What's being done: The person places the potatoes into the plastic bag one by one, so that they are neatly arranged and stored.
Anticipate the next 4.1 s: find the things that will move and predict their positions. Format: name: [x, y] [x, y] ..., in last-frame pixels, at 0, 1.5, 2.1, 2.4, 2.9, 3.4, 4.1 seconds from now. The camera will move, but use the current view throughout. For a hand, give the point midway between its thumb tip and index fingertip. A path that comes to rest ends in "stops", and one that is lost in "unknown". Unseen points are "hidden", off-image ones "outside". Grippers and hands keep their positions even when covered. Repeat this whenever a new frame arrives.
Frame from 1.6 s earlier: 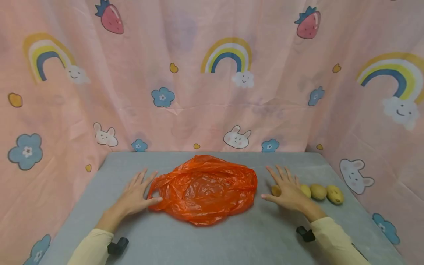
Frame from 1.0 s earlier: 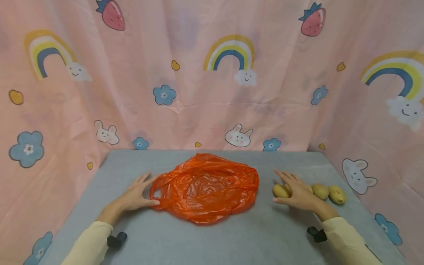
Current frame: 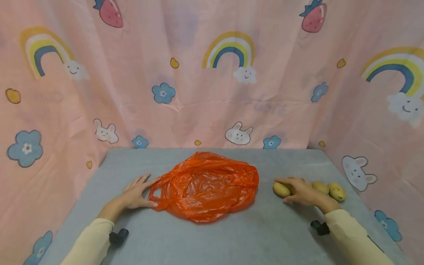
small yellow potato: [282, 190] [268, 172] [252, 169] [240, 166] [219, 169] [197, 174] [169, 183]
right hand: [283, 191] [270, 172] [254, 169] [242, 167] [223, 170] [201, 174] [173, 184]

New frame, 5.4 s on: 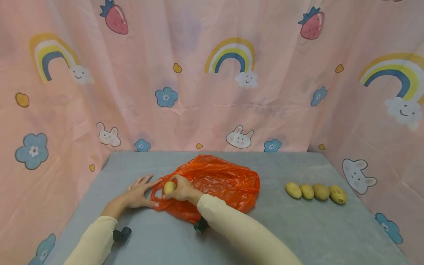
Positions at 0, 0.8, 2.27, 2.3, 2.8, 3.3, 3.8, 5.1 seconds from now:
right hand: [174, 188] [189, 175] [251, 170] [253, 170] [274, 172] [287, 175] [293, 181] [295, 189]

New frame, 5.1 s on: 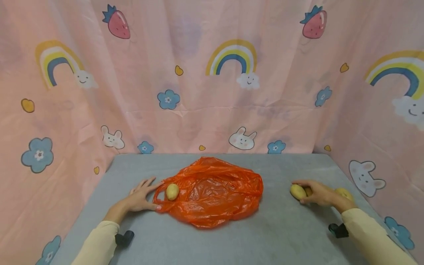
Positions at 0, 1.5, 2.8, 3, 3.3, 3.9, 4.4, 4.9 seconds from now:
small yellow potato: [298, 192] [270, 174] [238, 174] [233, 176] [221, 179] [199, 187] [185, 191] [185, 189]
right hand: [299, 192] [272, 174] [242, 174] [236, 176] [224, 180] [203, 186] [190, 191] [190, 191]

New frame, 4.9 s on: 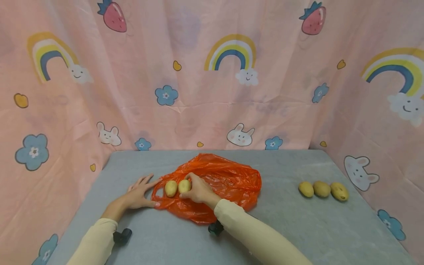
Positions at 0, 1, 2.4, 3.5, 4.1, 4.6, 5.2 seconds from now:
right hand: [189, 187] [189, 188] [193, 181] [215, 175] [229, 172] [243, 169] [260, 167]

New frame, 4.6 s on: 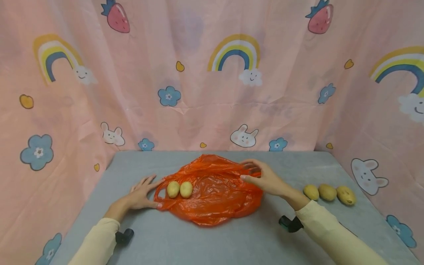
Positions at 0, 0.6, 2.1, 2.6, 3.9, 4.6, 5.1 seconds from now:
small yellow potato: [311, 192] [311, 192] [311, 192] [310, 192] [310, 185] [297, 178] [286, 176]
right hand: [246, 170] [263, 169] [307, 177] [313, 184] [313, 184] [301, 175] [290, 174]

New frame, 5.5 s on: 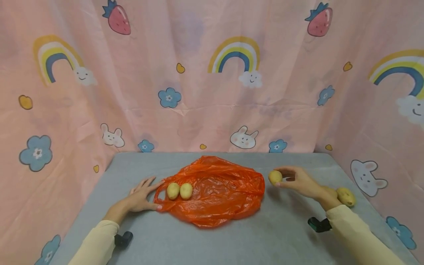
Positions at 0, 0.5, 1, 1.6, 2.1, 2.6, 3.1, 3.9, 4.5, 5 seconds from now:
small yellow potato: [275, 177] [257, 178] [241, 179] [217, 189] [198, 196] [200, 190] stops
right hand: [279, 176] [262, 178] [246, 179] [221, 189] [203, 195] [205, 189] [205, 188] [204, 189] [204, 187] [211, 184]

